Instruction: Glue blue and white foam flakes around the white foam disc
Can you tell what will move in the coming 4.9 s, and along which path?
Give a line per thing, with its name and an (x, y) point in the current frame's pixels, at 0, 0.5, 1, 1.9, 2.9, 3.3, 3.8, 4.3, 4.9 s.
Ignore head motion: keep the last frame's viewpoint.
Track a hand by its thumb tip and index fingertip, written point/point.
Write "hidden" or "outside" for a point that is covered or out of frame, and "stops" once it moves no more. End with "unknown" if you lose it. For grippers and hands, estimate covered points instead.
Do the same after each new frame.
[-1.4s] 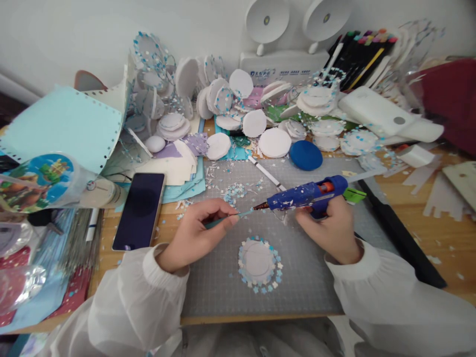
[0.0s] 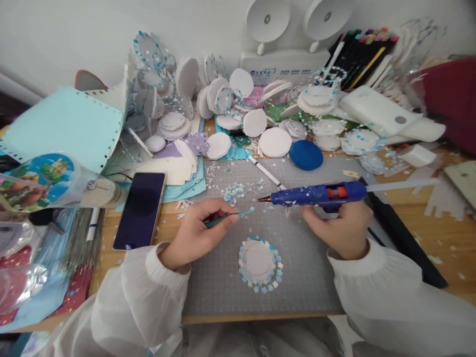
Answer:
blue hot glue gun: (321, 195) (387, 193) (380, 222) (366, 209) stops
teal tweezers: (225, 218) (232, 207) (234, 205) (243, 218) (231, 226) (296, 218) (284, 212) stops
left hand: (238, 216)/(236, 218) (235, 210)/(232, 211) (235, 210)/(232, 211) (241, 224)/(238, 222) (235, 214)/(229, 219) (242, 217)/(234, 226) (261, 289)/(268, 243) (263, 282)/(256, 243) (260, 274)/(257, 252)
right hand: (305, 201)/(315, 199) (362, 202)/(380, 193) (373, 240)/(386, 226) unknown

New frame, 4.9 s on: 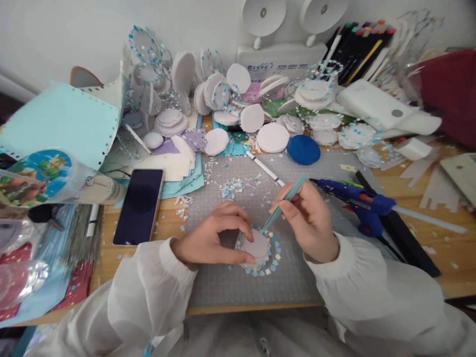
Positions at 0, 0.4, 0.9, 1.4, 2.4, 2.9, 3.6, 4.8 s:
teal tweezers: (283, 204) (286, 206) (289, 211) (291, 207) (270, 206) (265, 209) (264, 210) (271, 205)
white foam disc with blue and white flake rim: (258, 249) (259, 249) (258, 248) (256, 246) (237, 242) (232, 243) (231, 245) (232, 249)
left hand: (257, 266)/(254, 245) (257, 264)/(252, 245) (255, 262)/(251, 246) (251, 253)/(250, 244) (236, 221)/(237, 237) (236, 222)/(234, 240) (236, 223)/(235, 242) (248, 233)/(232, 242)
right hand: (282, 200)/(279, 205) (284, 206)/(282, 207) (283, 215)/(281, 214) (287, 209)/(283, 208) (269, 194)/(278, 203) (266, 197)/(271, 202) (265, 199)/(269, 203) (273, 188)/(277, 195)

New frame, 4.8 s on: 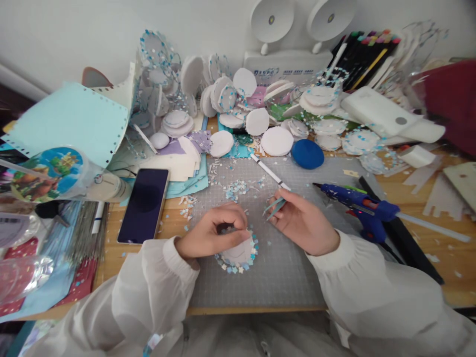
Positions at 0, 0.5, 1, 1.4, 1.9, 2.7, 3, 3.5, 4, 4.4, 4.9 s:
right hand: (278, 190)/(282, 197) (282, 187)/(284, 196) (280, 188)/(283, 195) (277, 201)/(283, 205) (275, 204)/(281, 206) (278, 204)/(287, 208) (280, 206)/(287, 209) (280, 208)/(286, 211) (275, 208)/(281, 211) (277, 200)/(285, 205) (274, 202)/(279, 207)

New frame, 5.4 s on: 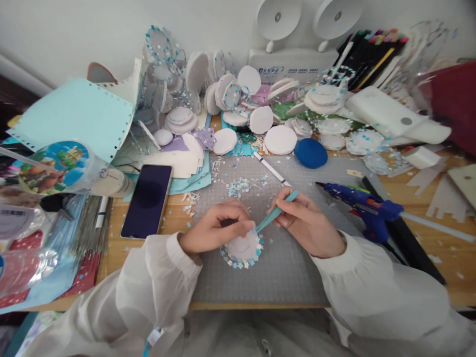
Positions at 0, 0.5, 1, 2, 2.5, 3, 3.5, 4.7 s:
teal tweezers: (277, 211) (276, 212) (278, 209) (278, 211) (303, 193) (278, 213) (277, 217) (278, 223)
white foam disc with blue and white flake rim: (242, 246) (241, 247) (244, 244) (241, 245) (242, 245) (245, 233) (247, 234) (255, 245)
left hand: (256, 225)/(244, 241) (257, 231)/(246, 239) (254, 225)/(256, 235) (257, 231)/(253, 237) (256, 228)/(252, 235) (251, 214)/(251, 222) (244, 205)/(251, 224) (253, 234)/(253, 235)
right hand: (277, 200)/(283, 204) (277, 201)/(283, 203) (279, 199)/(284, 201) (279, 204)/(283, 207) (301, 180)/(307, 187) (261, 219)/(263, 228) (259, 230)/(266, 236) (265, 234)/(272, 244)

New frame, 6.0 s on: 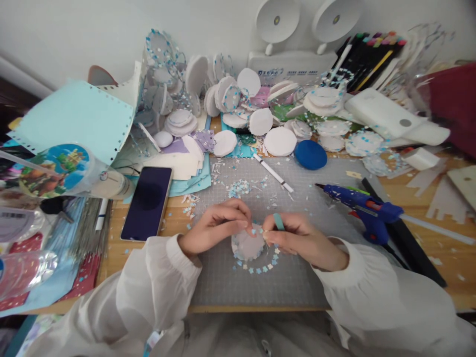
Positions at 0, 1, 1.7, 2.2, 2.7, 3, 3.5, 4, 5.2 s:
teal tweezers: (278, 222) (276, 222) (275, 220) (274, 222) (311, 207) (300, 205) (291, 210) (291, 212) (292, 194)
left hand: (251, 224)/(255, 238) (252, 231)/(253, 237) (253, 224)/(252, 227) (249, 215)/(249, 218) (250, 217)/(249, 217) (250, 214)/(248, 219) (246, 210)/(245, 218) (251, 217)/(248, 220) (242, 203)/(236, 209)
right hand: (263, 234)/(271, 245) (261, 233)/(267, 242) (261, 230)/(267, 240) (256, 228)/(259, 242) (307, 187)/(283, 202) (313, 182)/(287, 201) (277, 211)/(276, 210) (277, 213)/(282, 207) (299, 186)/(301, 187)

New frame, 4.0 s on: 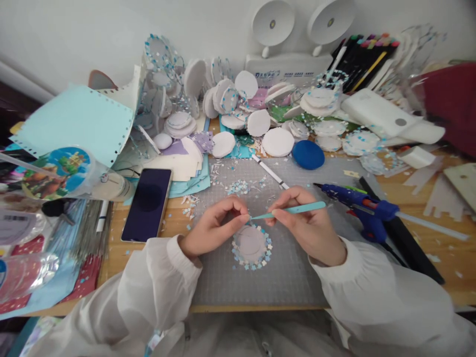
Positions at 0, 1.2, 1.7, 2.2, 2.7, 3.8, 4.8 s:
teal tweezers: (289, 211) (289, 194) (286, 195) (279, 200) (275, 205) (277, 208) (294, 241)
white foam disc with blue and white flake rim: (251, 246) (251, 246) (258, 253) (254, 258) (249, 256) (248, 254) (254, 247)
left hand: (249, 216)/(247, 220) (240, 203)/(234, 209) (256, 275)/(254, 218) (260, 287)/(254, 235) (254, 278)/(243, 239) (250, 273)/(242, 236) (263, 284)/(257, 221)
right hand: (275, 212)/(280, 206) (296, 186)/(298, 186) (295, 189)/(294, 188) (289, 196)/(287, 192) (277, 202)/(278, 195) (277, 204)/(280, 197) (314, 274)/(310, 292)

